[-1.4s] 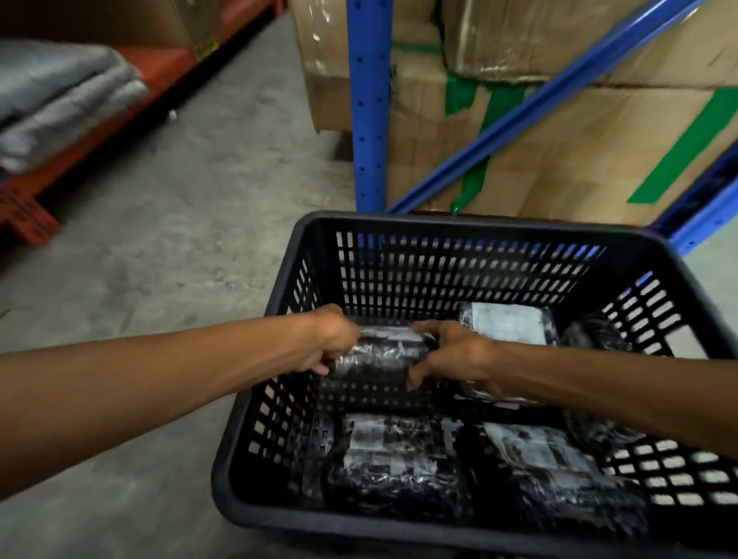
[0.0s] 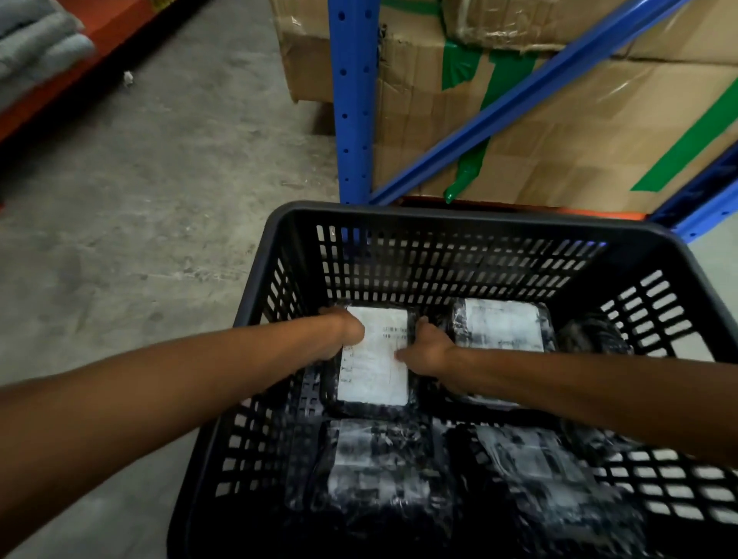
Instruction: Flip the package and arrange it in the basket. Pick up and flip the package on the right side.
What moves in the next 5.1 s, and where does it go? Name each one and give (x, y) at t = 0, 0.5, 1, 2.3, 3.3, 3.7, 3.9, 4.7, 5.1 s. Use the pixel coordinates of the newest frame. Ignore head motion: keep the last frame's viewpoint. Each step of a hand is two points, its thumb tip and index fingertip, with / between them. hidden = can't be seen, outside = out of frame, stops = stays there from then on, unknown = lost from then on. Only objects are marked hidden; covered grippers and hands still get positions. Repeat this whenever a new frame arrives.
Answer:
black wrapped package with white label: (381, 478) (379, 475) (400, 374) (377, 403) stops
black wrapped package with white label: (502, 340) (502, 340) (502, 340) (502, 340) (415, 349) (375, 333) (383, 338) stops
right hand: (397, 350)/(423, 317) (400, 460)/(403, 463) (440, 310)/(443, 334) (530, 401)/(519, 323) (430, 326)/(420, 321) (395, 308)/(417, 301) (409, 311)/(409, 309) (515, 409)/(504, 336) (519, 383)/(505, 331)

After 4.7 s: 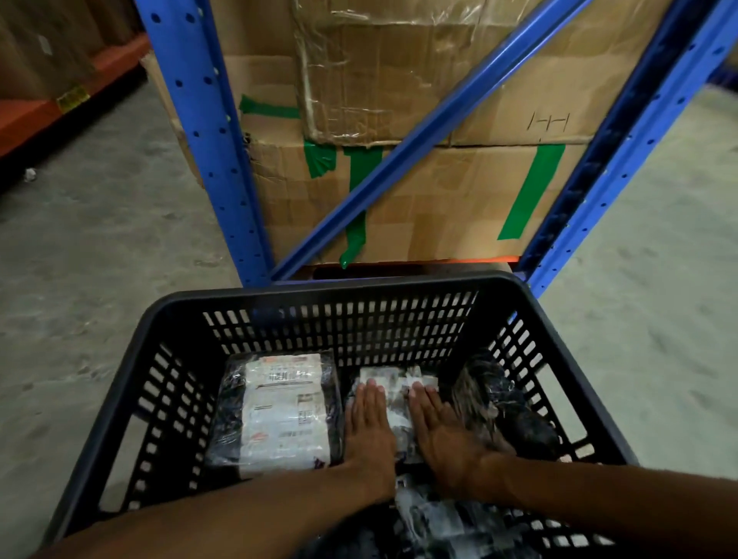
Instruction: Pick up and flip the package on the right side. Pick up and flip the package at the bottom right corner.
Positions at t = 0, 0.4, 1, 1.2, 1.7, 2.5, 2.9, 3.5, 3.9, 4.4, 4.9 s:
black wrapped package with white label: (395, 409) (395, 409) (419, 380) (412, 417) (409, 419) (416, 484) stops
black wrapped package with white label: (505, 406) (505, 406) (505, 406) (505, 406) (505, 406) (502, 438) (497, 429) (436, 381) (421, 407) (416, 433) (440, 514)
black wrapped package with white label: (455, 524) (455, 524) (455, 524) (455, 524) (455, 524) (455, 524) (455, 524) (455, 524) (455, 524) (455, 524) (464, 544)
left hand: (374, 431)/(376, 381) (372, 443)/(377, 381) (399, 363)/(389, 360) (396, 412)/(388, 401) (380, 425)/(350, 405) (478, 514)/(424, 436) (522, 478)/(470, 454) (359, 354)/(376, 365) (382, 390)/(378, 390) (395, 443)/(382, 410) outside
right hand: (433, 463)/(413, 389) (431, 435)/(413, 384) (426, 354)/(416, 364) (424, 402)/(418, 399) (413, 408)/(431, 367) (521, 424)/(463, 380) (526, 457)/(469, 409) (434, 288)/(425, 318) (427, 394)/(437, 383) (436, 414)/(445, 406) outside/(484, 523)

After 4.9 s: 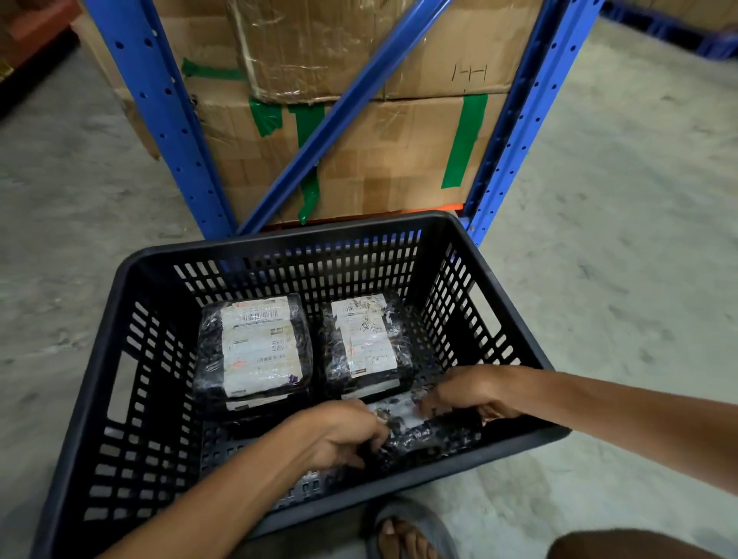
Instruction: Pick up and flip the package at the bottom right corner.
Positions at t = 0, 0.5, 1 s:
black wrapped package with white label: (415, 424) (382, 327) (365, 325)
left hand: (369, 459)/(385, 447) (337, 289)/(345, 317) (349, 314)/(329, 302)
right hand: (423, 425)/(430, 407) (412, 267)/(403, 294) (367, 297)/(378, 298)

